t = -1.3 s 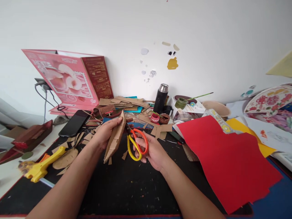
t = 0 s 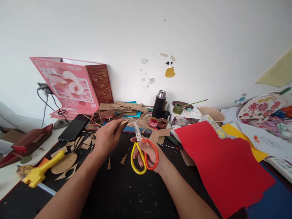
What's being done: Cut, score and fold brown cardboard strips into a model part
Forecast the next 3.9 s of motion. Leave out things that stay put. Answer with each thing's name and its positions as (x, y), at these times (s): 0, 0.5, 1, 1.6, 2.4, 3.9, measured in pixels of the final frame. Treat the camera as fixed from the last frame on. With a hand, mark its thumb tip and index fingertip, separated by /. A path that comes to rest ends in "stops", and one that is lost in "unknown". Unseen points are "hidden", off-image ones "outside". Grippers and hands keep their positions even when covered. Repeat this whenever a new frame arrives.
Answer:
boat-shaped brown cardboard piece: (120, 127) (117, 139) (107, 146) (111, 149) (113, 151) (113, 152)
scissors with red and yellow handles: (142, 148) (143, 145) (142, 146) (151, 146) (148, 149) (149, 149)
left hand: (126, 125)/(127, 122) (127, 124)/(127, 125) (125, 129)/(126, 134) (130, 132)/(128, 138) (132, 133)/(133, 138) (132, 136)/(133, 141)
right hand: (140, 141)/(131, 140) (147, 138)/(132, 140) (143, 144)/(129, 140) (141, 145)/(144, 144) (141, 150)/(146, 143) (143, 150)/(146, 144)

